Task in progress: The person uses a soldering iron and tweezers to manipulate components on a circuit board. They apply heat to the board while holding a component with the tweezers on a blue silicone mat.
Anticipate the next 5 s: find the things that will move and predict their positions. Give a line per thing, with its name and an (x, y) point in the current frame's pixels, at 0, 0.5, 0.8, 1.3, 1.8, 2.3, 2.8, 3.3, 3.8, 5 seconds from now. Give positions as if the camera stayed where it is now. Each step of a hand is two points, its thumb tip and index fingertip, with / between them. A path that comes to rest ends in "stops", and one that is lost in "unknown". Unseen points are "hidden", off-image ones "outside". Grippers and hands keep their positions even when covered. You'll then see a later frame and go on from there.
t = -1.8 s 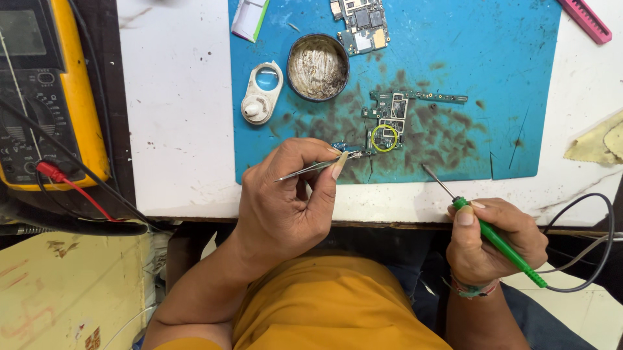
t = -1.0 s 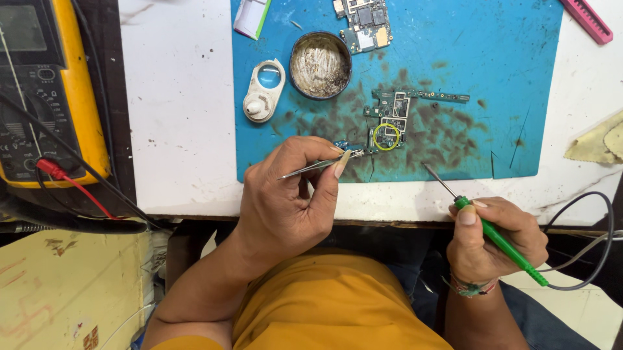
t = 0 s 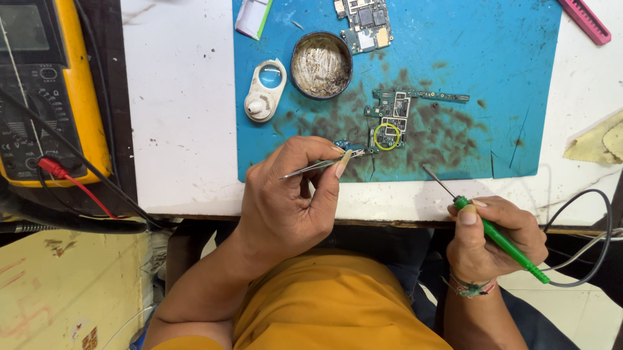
green soldering iron: (486, 228) (481, 229) (482, 228) (477, 228) (462, 231) (455, 239) (455, 236) (456, 234) (448, 231) (419, 220)
right hand: (470, 206)/(479, 204) (467, 206)/(478, 202) (465, 206)/(476, 205) (462, 205)/(473, 204) (448, 208)/(457, 205) (440, 216)/(453, 210) (438, 210)/(453, 208) (438, 210)/(453, 209) (433, 207)/(447, 205) (399, 199)/(412, 196)

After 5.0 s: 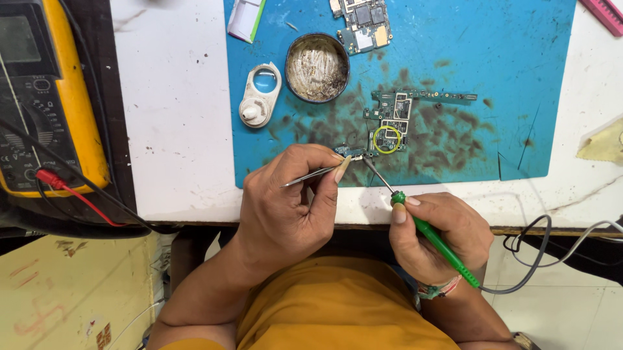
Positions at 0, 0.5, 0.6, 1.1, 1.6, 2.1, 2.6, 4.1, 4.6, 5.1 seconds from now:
green soldering iron: (422, 225) (416, 227) (415, 228) (415, 228) (413, 227) (413, 229) (413, 230) (455, 227) (453, 227) (440, 231)
metal tweezers: (321, 171) (321, 170) (321, 170) (322, 170) (323, 169) (322, 170) (322, 170) (363, 184) (360, 184) (326, 191)
left hand: (340, 169)/(329, 162) (337, 169)/(329, 161) (337, 169)/(329, 161) (337, 170)/(330, 161) (336, 170)/(331, 162) (335, 169)/(330, 162) (337, 169)/(332, 161) (378, 180)/(374, 170) (378, 177)/(373, 169) (346, 184)/(341, 171)
right hand: (401, 203)/(415, 199) (397, 203)/(408, 201) (397, 203)/(408, 202) (396, 202)/(407, 201) (394, 204)/(403, 202) (392, 205)/(402, 203) (395, 207)/(407, 204) (440, 205)/(454, 201) (438, 205)/(453, 201) (423, 211)/(437, 205)

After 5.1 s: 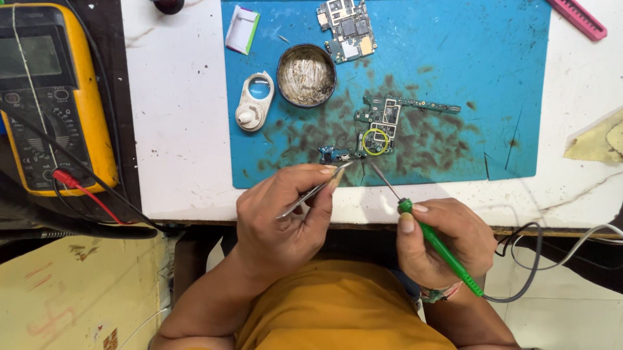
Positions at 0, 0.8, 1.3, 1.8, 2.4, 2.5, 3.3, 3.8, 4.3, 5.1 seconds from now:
green soldering iron: (426, 230) (402, 224) (404, 225) (402, 220) (402, 219) (402, 219) (402, 220) (402, 220) (399, 212) (394, 223)
small blue circuit board: (335, 155) (332, 154) (332, 155) (332, 153) (331, 152) (331, 151) (331, 151) (331, 151) (331, 152) (329, 143)
right hand: (410, 211)/(423, 206) (382, 202)/(395, 198) (385, 204)/(397, 200) (383, 200)/(393, 196) (384, 199)/(396, 194) (384, 198)/(396, 195) (384, 200)/(397, 196) (383, 200)/(397, 197) (381, 192)/(391, 187) (374, 204)/(384, 198)

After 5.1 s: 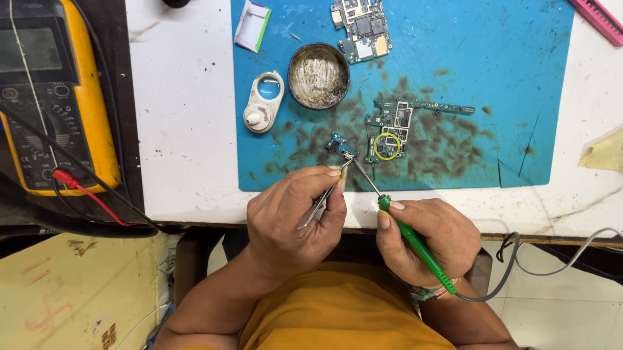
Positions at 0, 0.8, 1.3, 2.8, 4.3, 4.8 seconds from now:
metal tweezers: (324, 194) (325, 197) (322, 196) (303, 167) (309, 172) (307, 172)
left hand: (340, 184)/(330, 174) (341, 184)/(330, 177) (339, 183)/(328, 174) (317, 161)/(310, 153) (327, 169)/(318, 160) (326, 168)/(317, 161)

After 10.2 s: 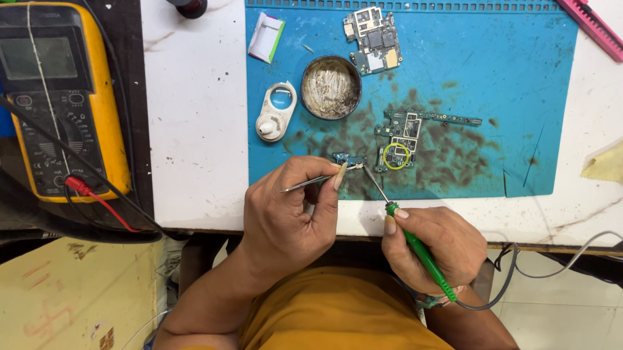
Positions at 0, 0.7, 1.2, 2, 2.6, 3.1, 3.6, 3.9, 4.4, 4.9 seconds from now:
green soldering iron: (410, 237) (410, 236) (409, 236) (427, 222) (427, 226) (416, 230) (411, 232) (424, 238) (414, 227) (408, 230)
metal tweezers: (319, 179) (320, 178) (320, 178) (320, 177) (320, 178) (321, 178) (321, 178) (320, 179) (319, 179) (282, 186)
left hand: (337, 177)/(329, 171) (338, 178)/(331, 169) (337, 177)/(330, 168) (337, 178)/(330, 169) (337, 177)/(330, 169) (337, 177)/(330, 169) (337, 177)/(330, 169) (337, 177)/(330, 169) (337, 176)/(328, 167) (306, 178)/(298, 173)
right hand: (390, 217)/(403, 211) (391, 218)/(402, 212) (393, 215)/(403, 210) (407, 206)/(415, 198) (407, 207)/(414, 200) (399, 211)/(408, 207) (395, 212)/(406, 208) (404, 214)/(416, 212) (397, 206)/(406, 203) (389, 212)/(400, 209)

